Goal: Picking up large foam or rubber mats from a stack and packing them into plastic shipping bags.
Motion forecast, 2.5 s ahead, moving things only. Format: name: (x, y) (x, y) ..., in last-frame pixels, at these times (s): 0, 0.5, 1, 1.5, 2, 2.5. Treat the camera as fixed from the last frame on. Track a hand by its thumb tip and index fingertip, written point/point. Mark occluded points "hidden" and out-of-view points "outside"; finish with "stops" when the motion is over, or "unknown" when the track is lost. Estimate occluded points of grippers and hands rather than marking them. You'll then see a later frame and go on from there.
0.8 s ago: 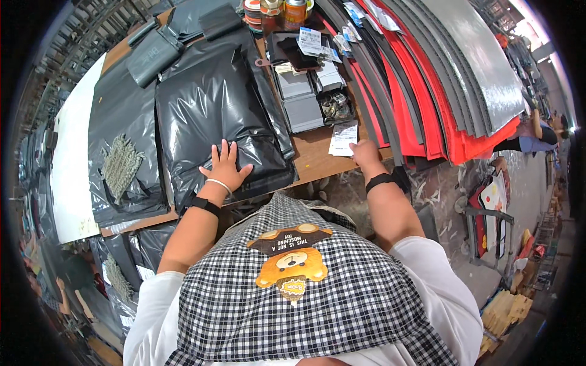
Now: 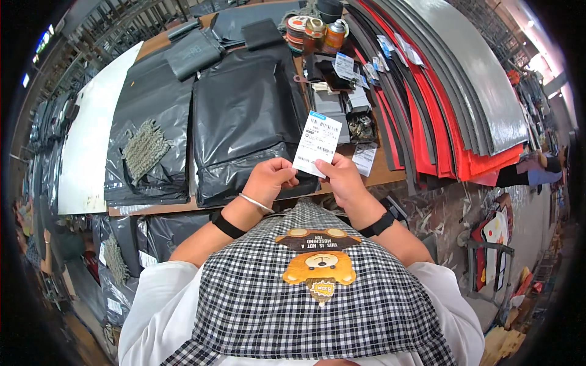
filled black plastic shipping bag: (247, 124) (247, 124) (247, 124) (247, 124) (248, 127) (192, 133)
white printed shipping label: (317, 144) (291, 149) (321, 110) (291, 133) (269, 151) (225, 158)
left hand: (295, 171)/(294, 172) (272, 174)/(274, 176) (210, 209)/(208, 213) (205, 205)/(200, 198) (227, 152)/(223, 155) (133, 226)/(141, 218)
right hand: (317, 160)/(314, 158) (307, 156)/(308, 149) (339, 106)/(334, 106) (251, 155)/(251, 134) (311, 199)/(310, 184) (310, 170)/(306, 162)

